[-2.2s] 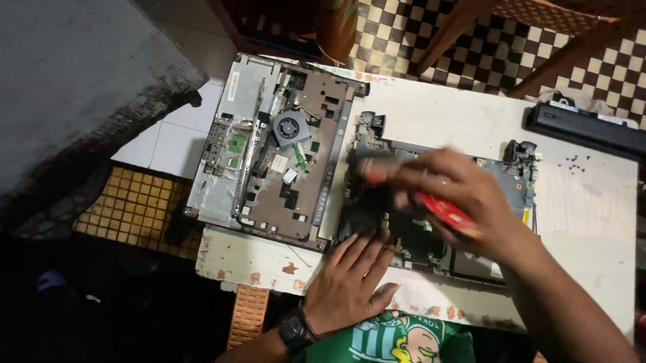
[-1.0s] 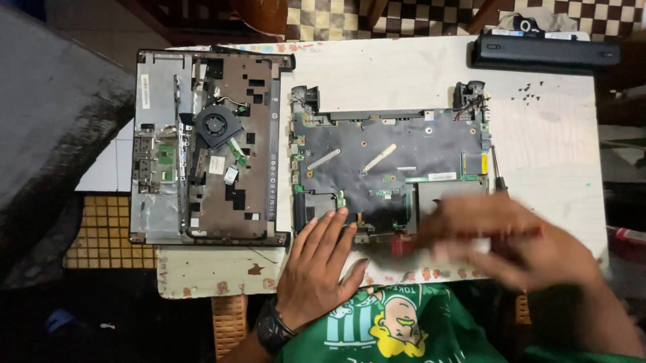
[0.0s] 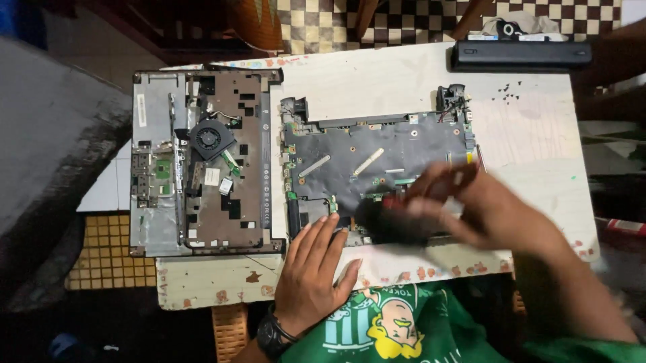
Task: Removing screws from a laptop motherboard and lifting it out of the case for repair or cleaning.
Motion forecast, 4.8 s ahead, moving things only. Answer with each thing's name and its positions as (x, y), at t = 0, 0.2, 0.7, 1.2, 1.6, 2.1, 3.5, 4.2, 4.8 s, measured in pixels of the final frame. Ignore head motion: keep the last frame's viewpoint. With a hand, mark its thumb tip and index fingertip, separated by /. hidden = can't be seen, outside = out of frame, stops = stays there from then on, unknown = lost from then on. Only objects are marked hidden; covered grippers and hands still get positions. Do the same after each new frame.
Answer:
red-handled paintbrush: (409, 205) (430, 135) (349, 125) (316, 73) (331, 62) (330, 80) (350, 21) (474, 90) (520, 65)
left hand: (360, 262)/(346, 231) (359, 263)/(346, 231) (358, 264)/(345, 231) (355, 265)/(342, 231) (352, 266)/(343, 232) (279, 137)/(268, 119) (277, 95)/(287, 90) (283, 98)/(288, 98) (328, 168)/(292, 91)
right hand: (415, 208)/(413, 212) (417, 157)/(414, 112) (344, 157)/(338, 111) (302, 74)/(308, 94) (315, 42)/(327, 78) (319, 75)/(323, 94) outside/(333, 28) (464, 72)/(465, 93) (514, 56)/(510, 75)

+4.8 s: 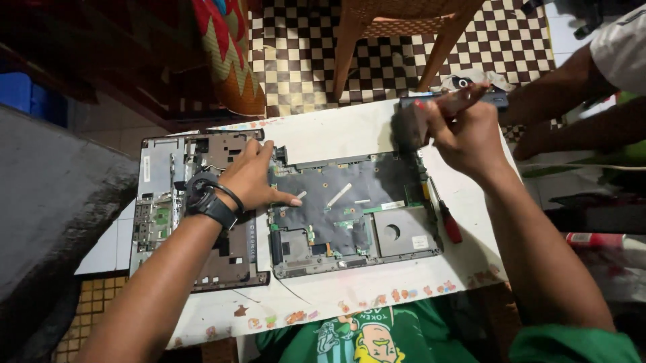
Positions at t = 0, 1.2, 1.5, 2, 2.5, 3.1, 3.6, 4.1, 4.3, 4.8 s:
red-handled paintbrush: (432, 114) (436, 105) (441, 111) (521, 142) (383, 49) (350, 105) (353, 95) (440, 128) (442, 113) (456, 105)
left hand: (300, 204)/(269, 145) (300, 201)/(274, 147) (300, 199)/(272, 147) (302, 197)/(275, 145) (300, 200)/(273, 146) (301, 199)/(272, 144) (300, 201)/(272, 143) (303, 199)/(272, 146) (298, 180)/(270, 140) (303, 177)/(279, 114)
right hand: (425, 108)/(429, 121) (435, 93)/(431, 114) (436, 104)/(434, 118) (551, 127)/(533, 136) (391, 61)/(376, 45) (354, 114)/(335, 104) (353, 104)/(335, 89) (435, 121)/(440, 151) (435, 106)/(438, 133) (452, 97)/(451, 121)

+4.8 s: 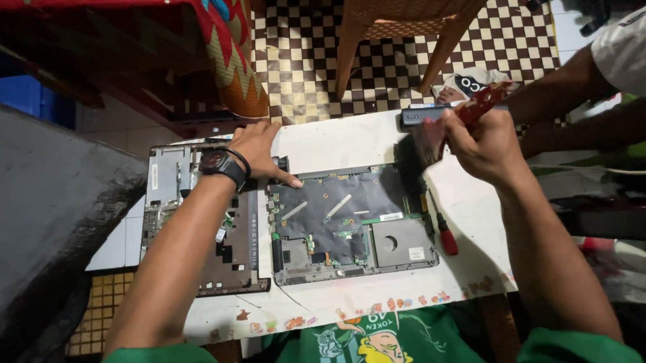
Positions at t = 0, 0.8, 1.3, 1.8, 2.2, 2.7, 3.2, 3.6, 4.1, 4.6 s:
red-handled paintbrush: (450, 122) (436, 130) (386, 161) (321, 191) (409, 154) (448, 135) (471, 188) (470, 227) (404, 207) (346, 259)
left hand: (301, 188)/(279, 124) (298, 200)/(293, 162) (293, 226)/(292, 169) stops
right hand: (447, 114)/(445, 138) (420, 123)/(419, 131) (368, 162)/(364, 164) (320, 197)/(319, 197) (396, 156)/(396, 164) (436, 143)/(429, 131) (457, 184)/(447, 179) (461, 226)/(453, 223) (394, 206)/(384, 205) (354, 267)/(338, 256)

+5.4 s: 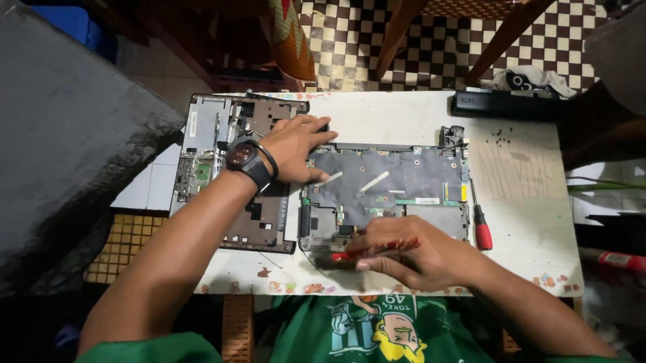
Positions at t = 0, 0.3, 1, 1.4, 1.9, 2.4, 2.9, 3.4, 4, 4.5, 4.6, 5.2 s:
red-handled paintbrush: (358, 254) (345, 239) (391, 244) (577, 193) (551, 207) (539, 200) (506, 190) stops
red-handled screwdriver: (480, 222) (480, 222) (480, 222) (480, 222) (480, 222) (480, 222) (480, 216) (493, 202) (398, 188) (403, 190) (405, 190) (464, 154)
left hand: (329, 178)/(336, 134) (324, 153)/(334, 135) (336, 122)/(336, 131) (340, 181)/(336, 127) (333, 185)/(337, 126) (330, 185)/(337, 126) (339, 189)/(337, 126) (337, 195)/(336, 128) (334, 200)/(334, 130) stops
right hand: (359, 260)/(342, 253) (340, 240)/(328, 221) (375, 260)/(339, 246) (534, 210)/(530, 191) (521, 239)/(507, 222) (528, 234)/(501, 214) (473, 234)/(489, 226) (499, 214)/(506, 202) (398, 191)/(398, 183) (399, 193)/(403, 187) (402, 194)/(405, 188) (469, 152)/(475, 153)

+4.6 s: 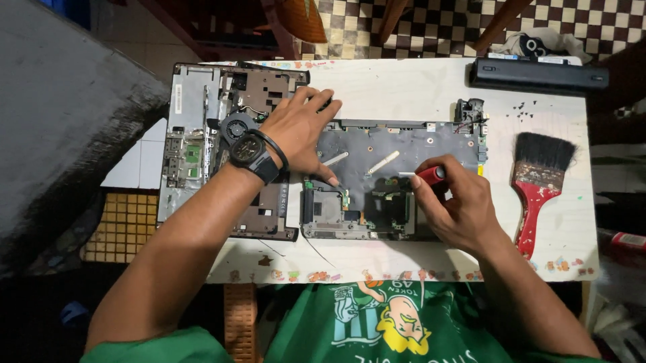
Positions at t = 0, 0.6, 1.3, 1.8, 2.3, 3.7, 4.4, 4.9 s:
red-handled screwdriver: (424, 178) (492, 137) (473, 153) (482, 164) (443, 207) (413, 230) (405, 229) (405, 231)
left hand: (338, 186)/(338, 105) (335, 186)/(340, 102) (336, 171)/(339, 107) (298, 155)/(322, 133) (318, 146)/(324, 131) (380, 236)/(395, 221) (395, 228)/(404, 220) (400, 231)/(405, 218)
right hand: (416, 180)/(419, 172) (494, 131)/(501, 132) (483, 145)/(483, 146) (492, 157)/(491, 155) (447, 203)/(446, 193) (405, 237)/(406, 224) (404, 230)/(413, 226) (408, 237)/(403, 213)

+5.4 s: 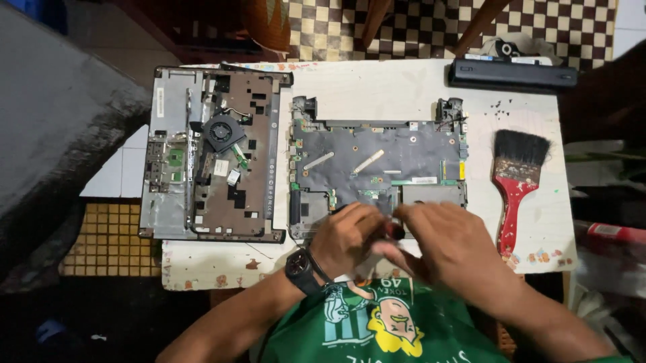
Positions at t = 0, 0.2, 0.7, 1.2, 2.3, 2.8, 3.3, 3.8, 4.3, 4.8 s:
red-handled screwdriver: (392, 230) (394, 223) (403, 221) (404, 217) (400, 215) (401, 213) (408, 212) (408, 218) (405, 217) (447, 205)
left hand: (393, 243)/(384, 224) (390, 231)/(387, 218) (404, 232)/(400, 217) (407, 232)/(402, 220) (400, 227)/(399, 223) (407, 231)/(391, 213) (395, 225)/(402, 210) (401, 224)/(400, 216) (405, 229)/(386, 211) (375, 223)/(371, 211)
right hand: (376, 253)/(396, 225) (393, 234)/(406, 224) (420, 244)/(402, 213) (408, 253)/(395, 207) (413, 238)/(390, 215) (396, 232)/(402, 208) (414, 232)/(407, 217) (411, 238)/(402, 202) (399, 230)/(399, 207) (447, 210)/(451, 199)

